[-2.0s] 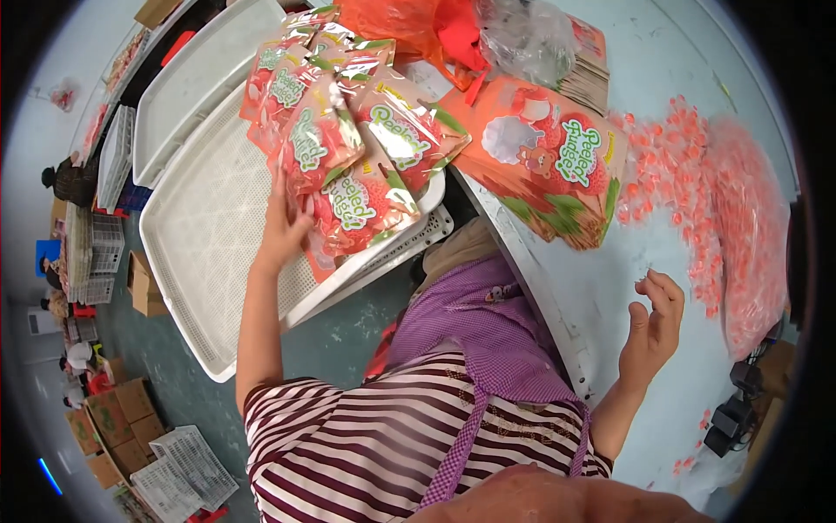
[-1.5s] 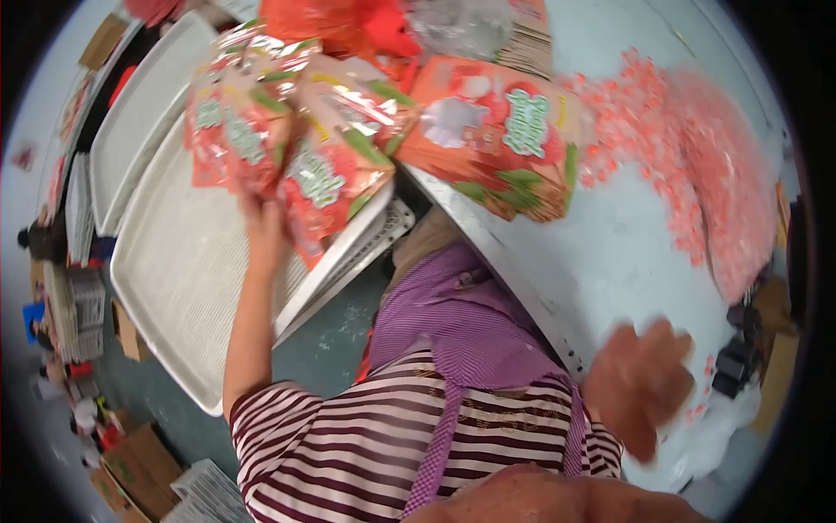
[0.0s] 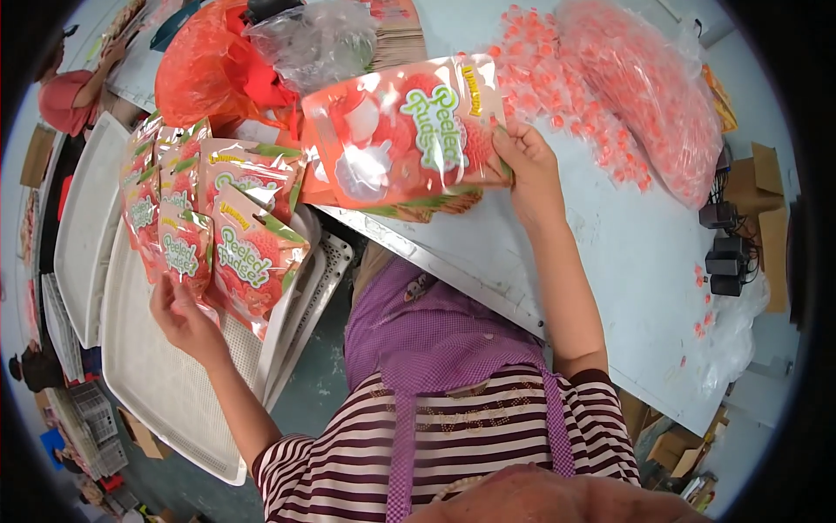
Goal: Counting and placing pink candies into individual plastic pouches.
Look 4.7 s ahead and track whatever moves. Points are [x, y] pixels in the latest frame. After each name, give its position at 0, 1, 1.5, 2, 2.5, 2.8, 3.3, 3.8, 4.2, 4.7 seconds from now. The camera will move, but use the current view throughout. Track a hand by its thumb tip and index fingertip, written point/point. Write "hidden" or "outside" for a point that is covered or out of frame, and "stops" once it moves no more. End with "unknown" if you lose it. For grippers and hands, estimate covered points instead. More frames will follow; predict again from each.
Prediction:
pink printed candy pouch: [402, 132] [391, 246] [430, 255] [407, 209] [382, 202] [370, 197] stops
bunch of wrapped pink candies: hidden hidden hidden hidden [509, 135] [570, 211] [577, 219] stops
left hand: [177, 288]/[164, 276] [429, 288]/[416, 276] [444, 327]/[444, 308] [443, 262]/[443, 247] [430, 216]/[416, 218] [421, 211]/[412, 211] [407, 211]/[393, 212] [407, 209]/[398, 204] [411, 213]/[399, 211] [414, 213]/[399, 214]
right hand: [492, 133]/[496, 134] [452, 300]/[442, 261] [496, 266]/[481, 227] [485, 244]/[477, 206] [486, 150]/[493, 128] [584, 225]/[586, 205] [596, 262]/[608, 246] [577, 287]/[591, 264] [554, 282]/[569, 254] [552, 246]/[577, 213]

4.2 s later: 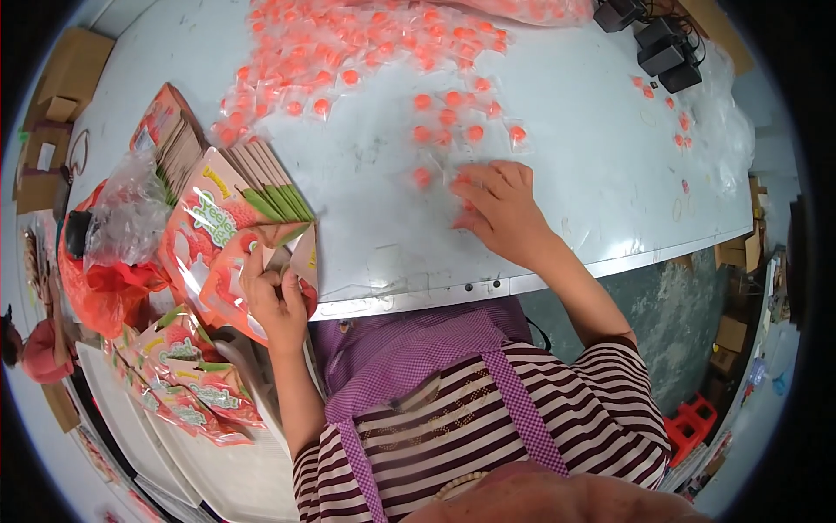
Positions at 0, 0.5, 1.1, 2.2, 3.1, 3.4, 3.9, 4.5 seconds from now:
bunch of wrapped pink candies: [457, 141] [451, 143] [455, 164] [456, 173] [460, 169] [460, 169] [459, 173] [449, 181]
left hand: [285, 273]/[275, 280] [288, 271]/[278, 283] [284, 272]/[275, 279] [285, 274]/[276, 280] [289, 273]/[277, 281] [289, 273]/[277, 280] [290, 273]/[278, 281] [294, 273]/[285, 265]
right hand: [465, 222]/[455, 188] [429, 196]/[427, 144] [500, 147]/[496, 111] [450, 149]/[437, 122] [471, 73]/[472, 52] [469, 84]/[472, 57] [479, 126]/[468, 102] [486, 219]/[464, 153]

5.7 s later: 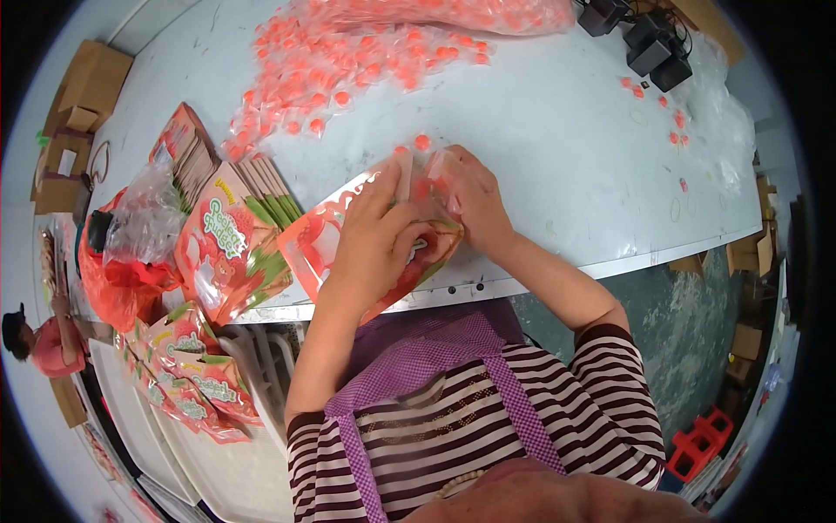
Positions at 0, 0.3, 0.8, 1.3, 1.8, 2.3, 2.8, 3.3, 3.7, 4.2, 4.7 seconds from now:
pink printed candy pouch: [366, 238] [369, 237] [375, 240] [367, 245] [364, 249] [367, 250] [368, 274] [366, 290] [376, 309] [341, 286] [357, 275]
bunch of wrapped pink candies: [434, 190] [429, 193] [424, 200] [420, 209] [406, 189] [402, 195] [430, 188] [430, 188] [430, 188] [420, 208] [435, 206]
left hand: [416, 230]/[414, 218] [408, 224]/[410, 216] [420, 231]/[424, 221] [407, 233]/[413, 221] [401, 227]/[413, 220] [389, 226]/[387, 222] [376, 250]/[381, 241] [360, 294]/[357, 297] [360, 329]/[352, 324] [308, 299]/[307, 299] [328, 295]/[322, 298]
right hand: [447, 163]/[431, 171] [433, 187]/[423, 184] [416, 205]/[430, 197] [419, 235]/[434, 224] [389, 179]/[398, 179] [398, 255]/[407, 225] [418, 282]/[403, 268] [392, 322]/[390, 316] [407, 402]/[406, 350] [408, 248]/[393, 165] [426, 251]/[413, 218]

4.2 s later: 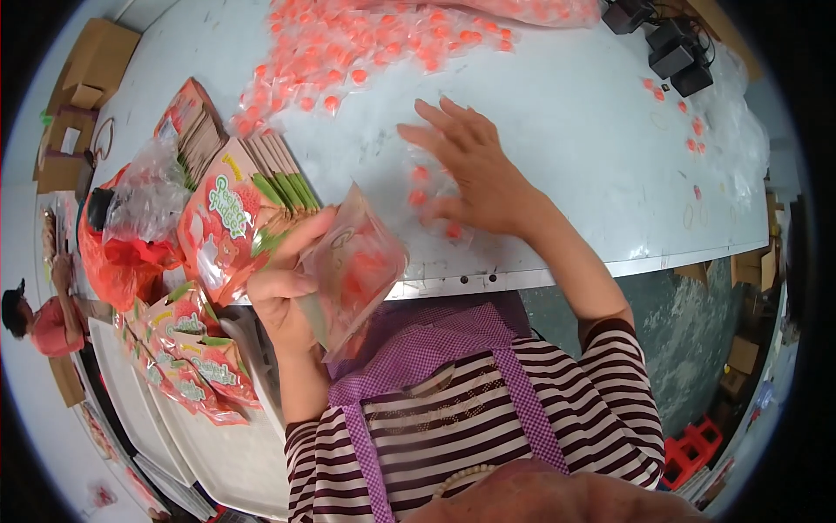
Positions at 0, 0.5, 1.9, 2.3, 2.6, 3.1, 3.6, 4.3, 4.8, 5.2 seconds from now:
pink printed candy pouch: [353, 272] [371, 262] [400, 225] [409, 234] [412, 261] [408, 285] [392, 269] [394, 291] stops
bunch of wrapped pink candies: [438, 194] [449, 192] [443, 189] [428, 200] [421, 218] [411, 242] [402, 264] hidden hidden hidden
left hand: [318, 285]/[316, 285] [340, 282]/[333, 285] [414, 210]/[421, 208] [417, 222]/[425, 221] [426, 248]/[428, 242] [410, 291]/[410, 290] [320, 337]/[314, 253] [368, 330]/[343, 307] [362, 324]/[344, 308] [372, 327]/[346, 315]
right hand: [423, 234]/[412, 147] [438, 238]/[427, 203] [450, 170]/[457, 164] [464, 223]/[432, 158] [424, 304]/[410, 253] [450, 324]/[430, 293] [440, 231]/[440, 217] [446, 261]/[457, 260] [440, 276]/[441, 261] [449, 260]/[451, 265]

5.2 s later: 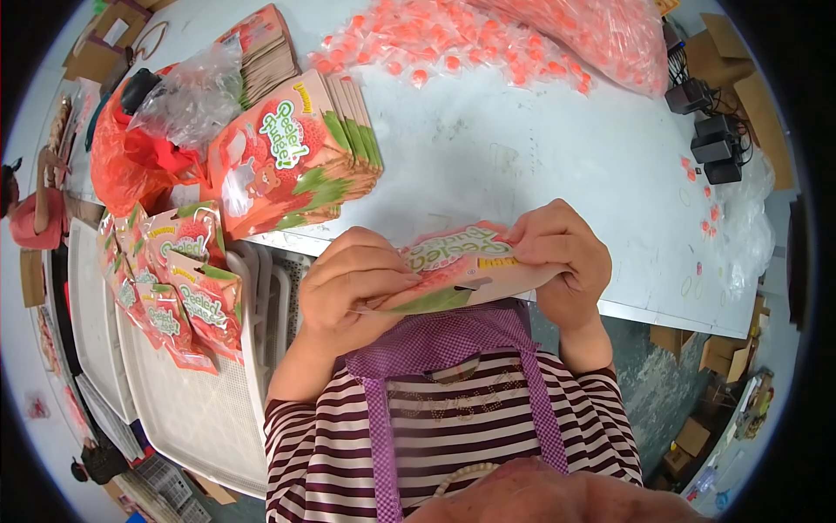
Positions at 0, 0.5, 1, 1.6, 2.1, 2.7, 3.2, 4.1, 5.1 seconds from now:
pink printed candy pouch: [457, 268] [454, 287] [458, 287] [457, 289] [438, 275] [398, 303] [196, 331] [212, 315] [205, 330]
pink printed candy pouch: [273, 148] [273, 148] [273, 148] [273, 148] [273, 148] [273, 148] [273, 148] [282, 149] [296, 250]
left hand: [423, 295]/[411, 274] [434, 324]/[435, 295] [440, 329]/[444, 297] [449, 318]/[455, 301] [453, 310]/[455, 299] [368, 323]/[380, 278] [223, 348]/[184, 347] [237, 352]/[186, 333] [348, 299]/[332, 277]
right hand: [515, 252]/[522, 255] [513, 284]/[514, 272] [497, 301]/[499, 289] [491, 302]/[488, 288] [490, 300]/[478, 292] [467, 277]/[460, 255] [419, 203]/[406, 180] [347, 138]/[353, 94] [351, 290]/[365, 287]

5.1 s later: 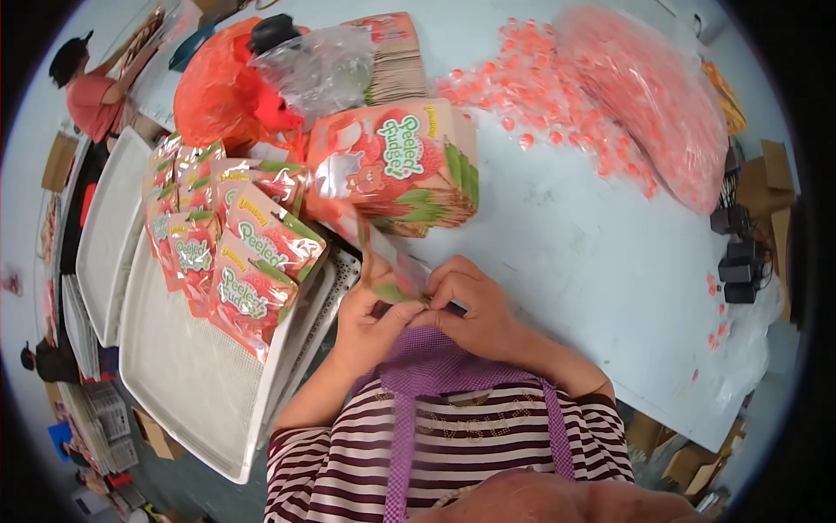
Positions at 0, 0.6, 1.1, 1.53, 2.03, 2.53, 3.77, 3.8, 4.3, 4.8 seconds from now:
pink printed candy pouch: [375, 255] [415, 264] [407, 229] [406, 228] [402, 229] stops
bunch of wrapped pink candies: hidden hidden [604, 147] [577, 189] [584, 223] [582, 224] [570, 247] [570, 246] [569, 251] [561, 258]
left hand: [417, 316]/[409, 291] [433, 315]/[451, 298] [459, 249]/[446, 247] [461, 248]/[444, 245] [459, 246]/[441, 245] [457, 247]/[442, 244] [456, 251]/[444, 244] [457, 251]/[444, 244] [453, 248]/[440, 244] [450, 246]/[442, 240]
right hand: [424, 309]/[439, 311] [484, 274]/[463, 244] [560, 182]/[576, 150] [564, 203]/[562, 185] [574, 285]/[583, 264] [558, 266]/[568, 238] [574, 253]/[580, 230] [572, 255]/[578, 232] [575, 222]/[586, 198] [566, 235]/[570, 219]

